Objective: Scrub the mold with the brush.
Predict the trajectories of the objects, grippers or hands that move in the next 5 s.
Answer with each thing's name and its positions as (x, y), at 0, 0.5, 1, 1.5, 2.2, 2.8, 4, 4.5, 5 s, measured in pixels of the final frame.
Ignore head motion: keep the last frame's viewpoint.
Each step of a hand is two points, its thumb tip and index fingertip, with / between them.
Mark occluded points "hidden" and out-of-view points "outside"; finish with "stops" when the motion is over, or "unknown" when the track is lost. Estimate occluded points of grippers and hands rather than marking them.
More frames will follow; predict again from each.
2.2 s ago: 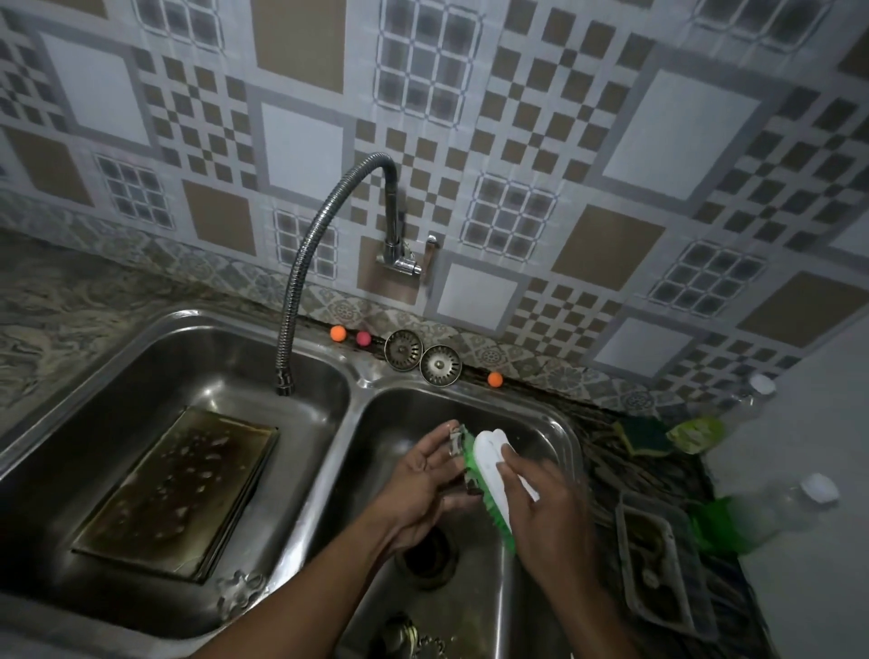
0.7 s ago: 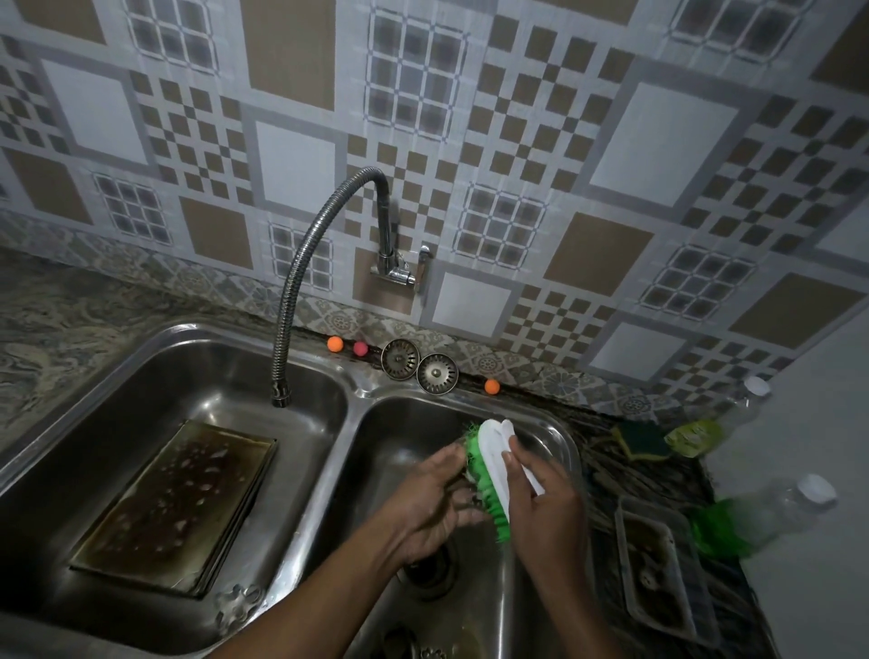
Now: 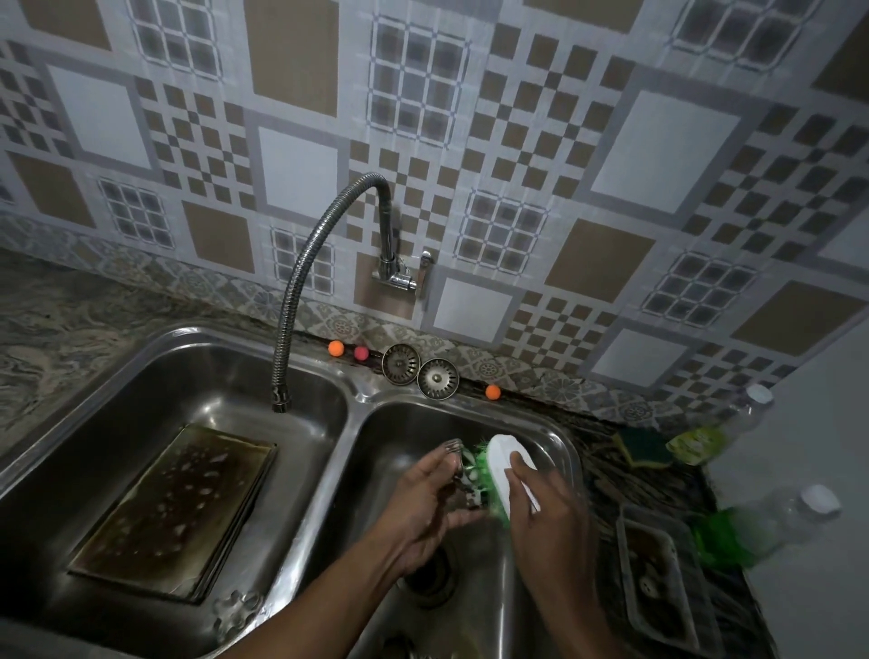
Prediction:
white scrub brush with green bristles: (505, 473) (503, 506) (503, 481) (455, 512) (494, 570) (503, 580) (659, 564) (519, 496) (517, 487)
small metal cutter mold: (466, 473) (450, 469) (457, 484) (416, 467) (256, 544) hidden (271, 554) stops
small fluted metal cutter mold: outside outside outside outside outside outside hidden (479, 489) (475, 482)
left hand: (460, 460)/(471, 450) (441, 460)/(450, 446) (450, 459)/(472, 460) (419, 436)/(435, 436) (274, 545)/(262, 551) (283, 502)/(274, 497) (475, 653)/(462, 643) (491, 511)/(488, 476) (479, 499)/(487, 470)
right hand: (513, 482)/(512, 458) (512, 497)/(511, 483) (511, 475)/(512, 453) (466, 503)/(461, 483) (501, 548)/(502, 534) (509, 563)/(509, 551) (670, 557)/(671, 543) (531, 482)/(526, 465) (525, 477)/(520, 459)

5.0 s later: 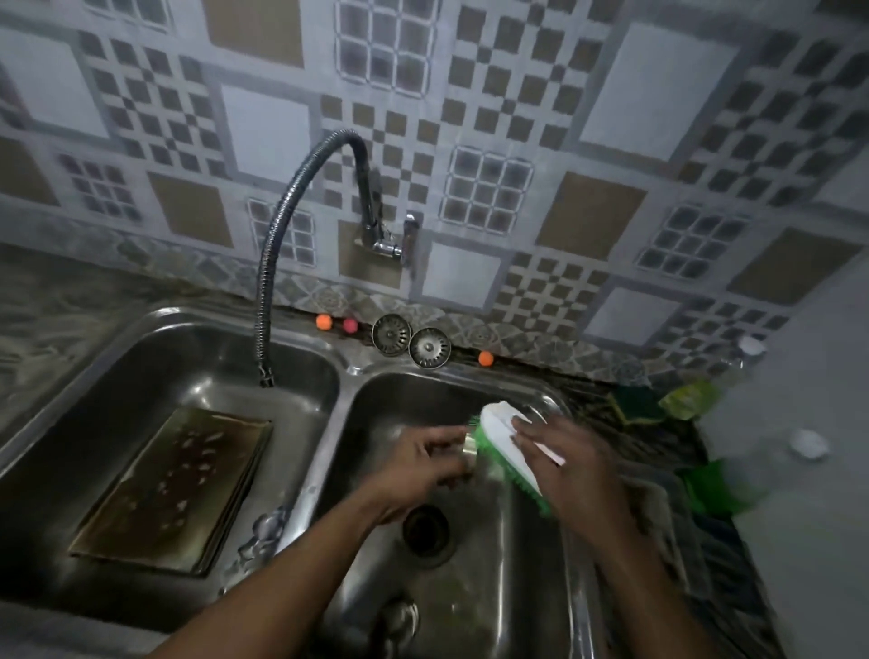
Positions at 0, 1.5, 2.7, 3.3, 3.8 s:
white scrub brush with green bristles: (511, 448) (504, 432) (492, 451) (486, 442) (502, 426)
small fluted metal cutter mold: (467, 446) (456, 425) (452, 444) (449, 439) (460, 443)
left hand: (473, 463)/(481, 434) (470, 446)/(459, 421) (444, 434)/(465, 424) (449, 420)/(466, 414) (456, 427)/(467, 422)
right hand: (518, 438)/(513, 421) (507, 442)/(504, 419) (502, 453)/(501, 430) (495, 447)/(494, 425) (510, 427)/(510, 409)

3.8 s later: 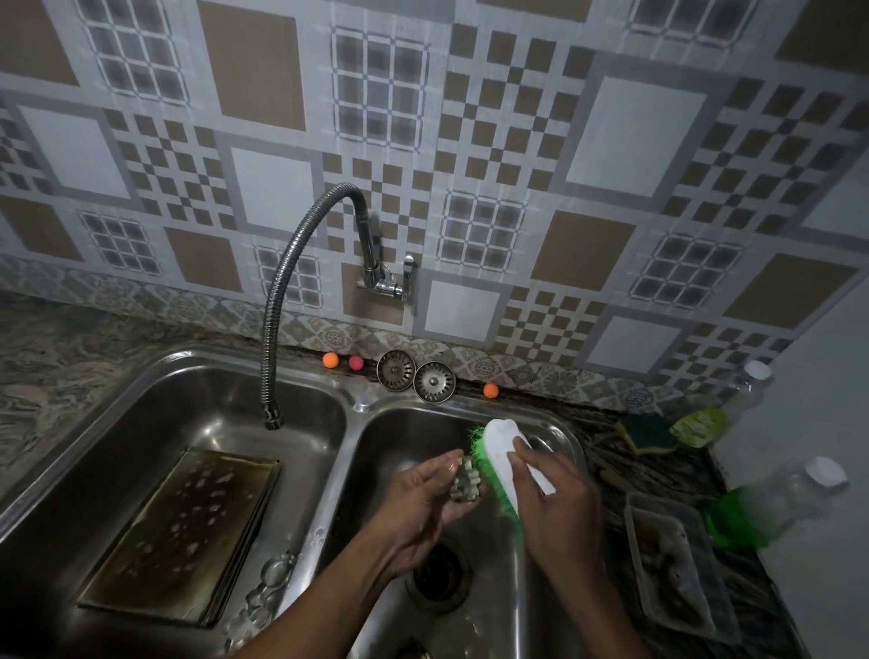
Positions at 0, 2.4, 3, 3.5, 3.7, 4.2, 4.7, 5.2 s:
white scrub brush with green bristles: (505, 462) (480, 540) (637, 534) (662, 550) (665, 555) (671, 559) (677, 538) (496, 518)
small fluted metal cutter mold: (464, 480) (279, 475) (292, 527) stops
small metal cutter mold: outside outside hidden hidden hidden (424, 625) (431, 599) (452, 517)
left hand: (459, 464)/(471, 458) (299, 478)/(293, 475) (440, 642)/(427, 611) outside/(421, 617) outside/(417, 616) (417, 643)/(422, 627) (440, 621)/(429, 623) (477, 542)/(478, 510)
right hand: (513, 462)/(513, 444) (483, 529)/(485, 515) (648, 530)/(651, 510) (668, 545)/(671, 530) (673, 551)/(675, 533) (678, 552)/(682, 537) (687, 534)/(688, 516) (502, 506)/(499, 489)

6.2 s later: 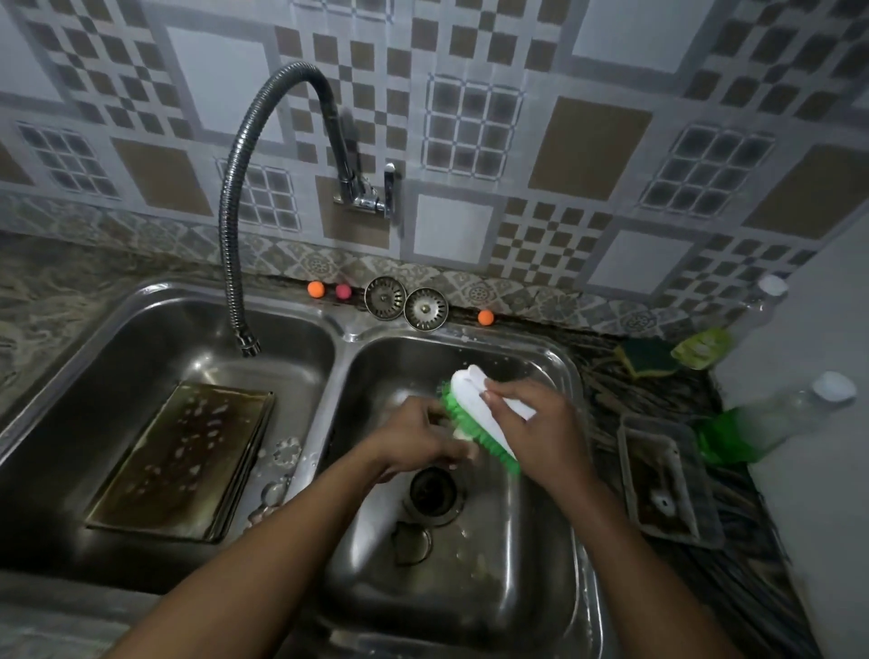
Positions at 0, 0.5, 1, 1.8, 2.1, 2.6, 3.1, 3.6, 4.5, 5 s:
white scrub brush with green bristles: (479, 413) (493, 413) (489, 446) (504, 433) (487, 422) (485, 452) (479, 428) (482, 430) (479, 446) (477, 453)
small metal cutter mold: (458, 432) (456, 436) (449, 422) (433, 409) (448, 411) (440, 412) (444, 424) (447, 417) (295, 405) (298, 411)
left hand: (473, 456)/(473, 432) (465, 468)/(460, 403) (463, 437)/(463, 406) (441, 410)/(440, 394) (457, 412)/(466, 409) (453, 431)/(460, 408) (451, 422)/(467, 413) (455, 421)/(467, 406) (299, 421)/(303, 408) (310, 389)/(299, 382)
right hand: (487, 395)/(484, 386) (493, 396)/(492, 386) (493, 426)/(490, 418) (509, 422)/(508, 411) (501, 407)/(500, 393) (492, 434)/(490, 425) (486, 413)/(485, 407) (488, 421)/(488, 411) unknown

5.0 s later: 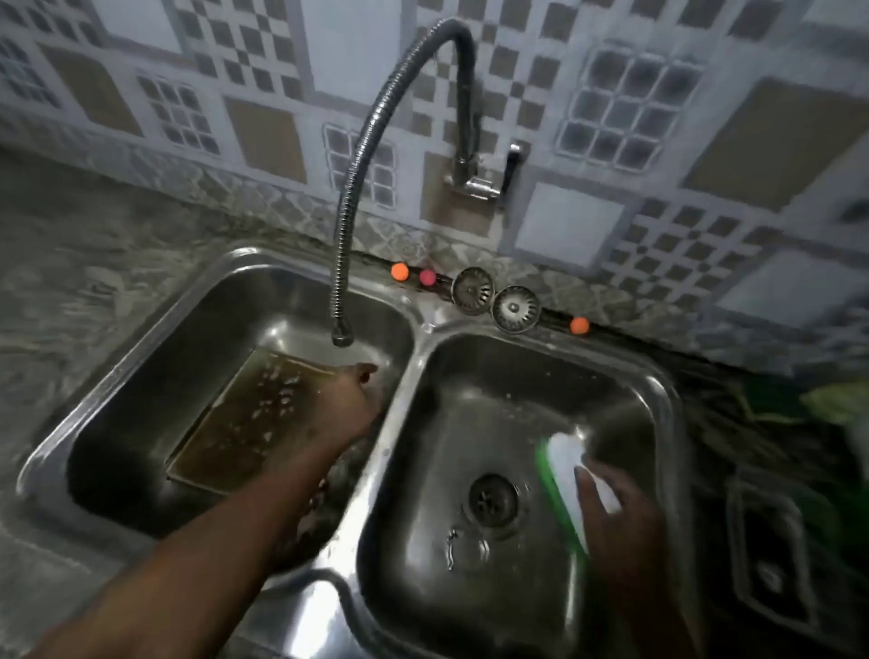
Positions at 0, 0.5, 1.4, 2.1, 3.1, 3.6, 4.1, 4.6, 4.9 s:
white scrub brush with green bristles: (568, 486) (789, 523) (725, 474) (600, 456) (610, 472) (598, 463) (583, 474) (574, 463) (579, 466)
small rounded metal cutter mold: (467, 549) (482, 527) (511, 483) (536, 439) (549, 442) (540, 426) (535, 421) hidden hidden
left hand: (387, 381)/(375, 370) (482, 554)/(482, 532) (536, 516)/(530, 475) (564, 469)/(578, 435) (564, 445)/(576, 435) (556, 436)/(552, 410) (554, 424)/(539, 408) (538, 420)/(575, 440) (537, 424)/(573, 440)
right hand: (577, 476)/(575, 461) (813, 515)/(813, 500) (743, 465)/(746, 450) (608, 440)/(609, 429) (624, 451)/(625, 446) (603, 450)/(605, 442) (597, 457)/(599, 451) (583, 471)/(584, 457) (591, 471)/(595, 458)

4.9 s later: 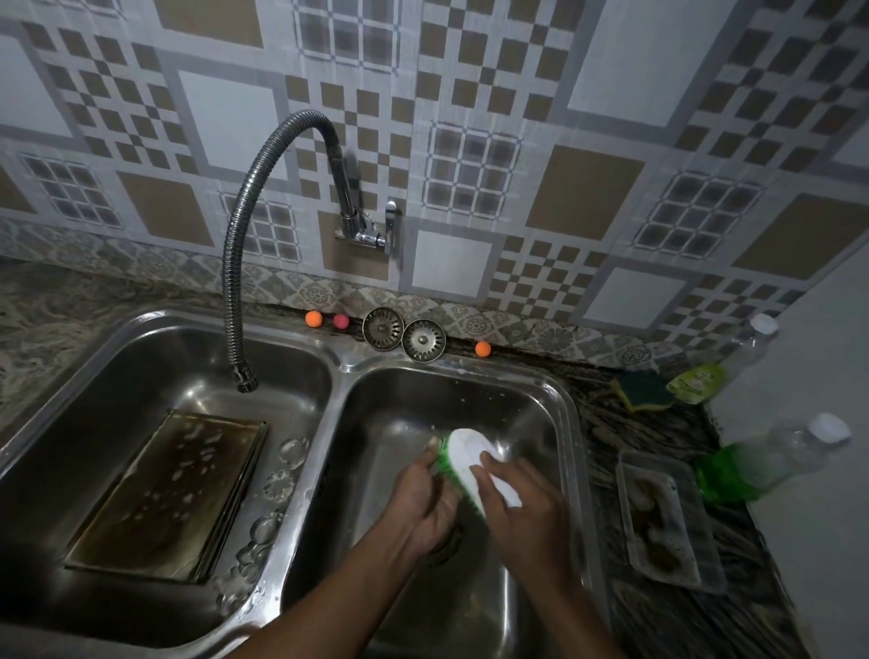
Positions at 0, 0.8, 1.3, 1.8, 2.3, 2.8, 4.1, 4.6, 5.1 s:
white scrub brush with green bristles: (472, 467) (497, 469) (500, 466) (481, 479) (505, 472) (593, 467) (663, 504) (699, 522) outside
small rounded metal cutter mold: hidden (452, 453) (458, 462) (444, 470) (453, 475) (447, 468) (453, 472) (452, 478) (456, 512)
left hand: (443, 439)/(476, 449) (455, 440)/(472, 445) (485, 478)/(487, 439) (453, 446)/(467, 458) (461, 455)/(476, 461) (440, 441)/(464, 457) (451, 468)/(464, 472) (461, 488)/(459, 458) (468, 528)/(466, 488)
right hand: (482, 469)/(486, 458) (514, 450)/(516, 438) (519, 446)/(521, 433) (500, 457)/(501, 447) (515, 449)/(519, 446) (608, 450)/(611, 443) (672, 501)/(682, 483) (715, 526)/(724, 503) outside/(669, 635)

